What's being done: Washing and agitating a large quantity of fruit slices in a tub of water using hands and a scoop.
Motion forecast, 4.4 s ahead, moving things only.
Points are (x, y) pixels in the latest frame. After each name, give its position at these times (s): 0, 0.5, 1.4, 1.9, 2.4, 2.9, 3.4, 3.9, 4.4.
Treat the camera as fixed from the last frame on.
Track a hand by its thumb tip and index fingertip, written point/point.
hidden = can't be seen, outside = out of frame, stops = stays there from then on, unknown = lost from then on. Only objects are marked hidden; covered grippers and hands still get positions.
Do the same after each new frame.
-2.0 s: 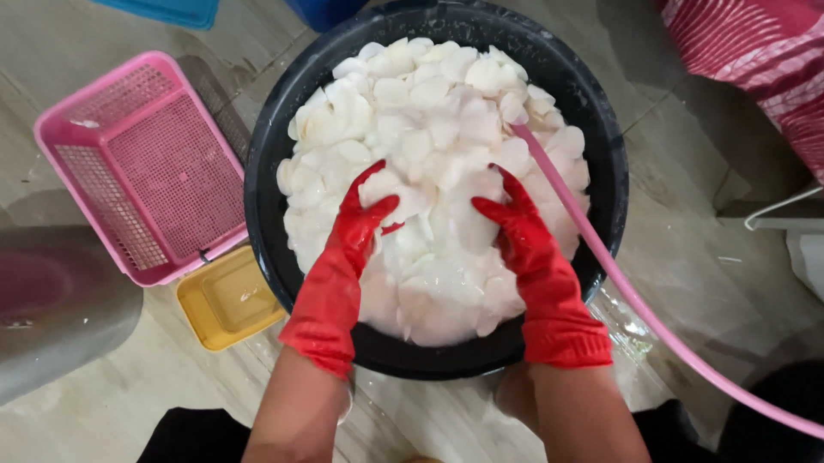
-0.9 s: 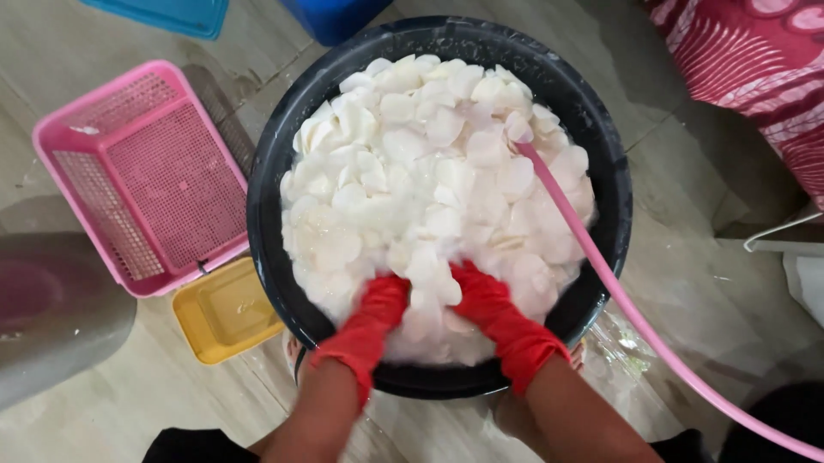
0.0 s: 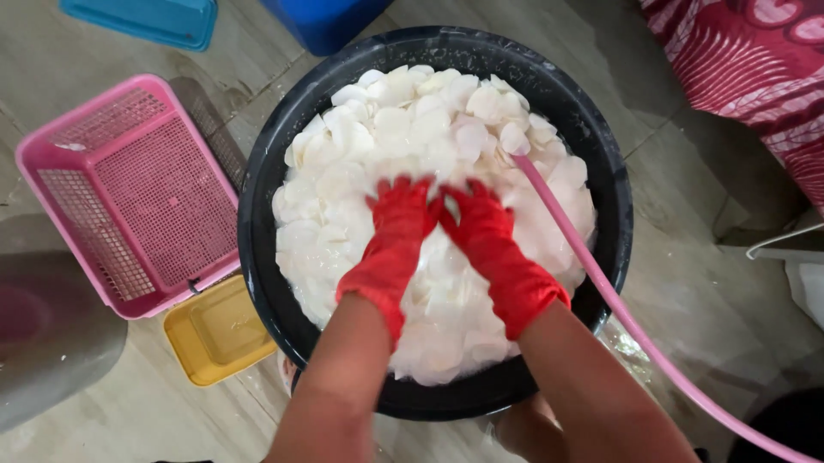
pile of white fruit slices: (434, 223) (429, 227) (434, 231) (431, 231) (432, 239) (437, 240) (430, 239) (434, 251) (434, 247)
left hand: (441, 200)/(431, 181) (409, 262)/(408, 234) (408, 309)/(401, 292) (414, 173)/(395, 142) (404, 254)/(402, 223) (365, 260)/(351, 255) (392, 171)/(377, 151) (392, 219)/(395, 199) (388, 242)/(364, 227)
right hand: (438, 207)/(443, 187) (466, 276)/(458, 252) (443, 270)/(450, 256) (424, 179)/(426, 144) (449, 251)/(456, 222) (465, 264)/(467, 262) (452, 173)/(457, 150) (457, 212)/(441, 195) (438, 277)/(442, 272)

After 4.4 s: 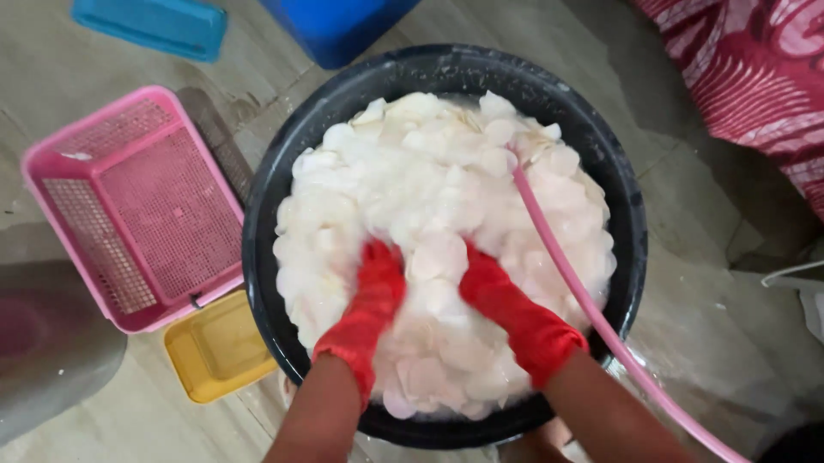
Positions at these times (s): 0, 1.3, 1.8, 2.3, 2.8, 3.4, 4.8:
left hand: (396, 248)/(373, 233) (398, 266)/(398, 255) (402, 241)/(402, 221) (371, 266)/(358, 251) (412, 272)/(376, 256) (384, 227)/(372, 208) (379, 266)/(355, 265)
right hand: (446, 283)/(451, 278) (465, 287)/(479, 251) (454, 293)/(467, 255) (458, 288)/(468, 265) (442, 284)/(469, 266) (508, 276)/(532, 251) (469, 277)/(473, 287)

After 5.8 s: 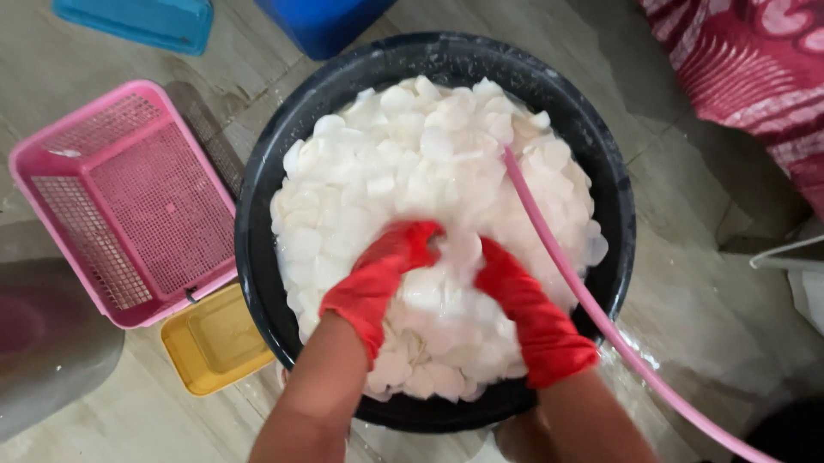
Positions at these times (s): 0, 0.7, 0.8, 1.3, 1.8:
left hand: (440, 245)/(437, 225) (413, 241)/(415, 208) (418, 229)/(415, 201) (437, 240)/(436, 227) (396, 261)/(397, 254)
right hand: (465, 260)/(473, 230) (461, 267)/(481, 249) (461, 272)/(473, 261) (479, 282)/(492, 261) (460, 283)/(474, 265)

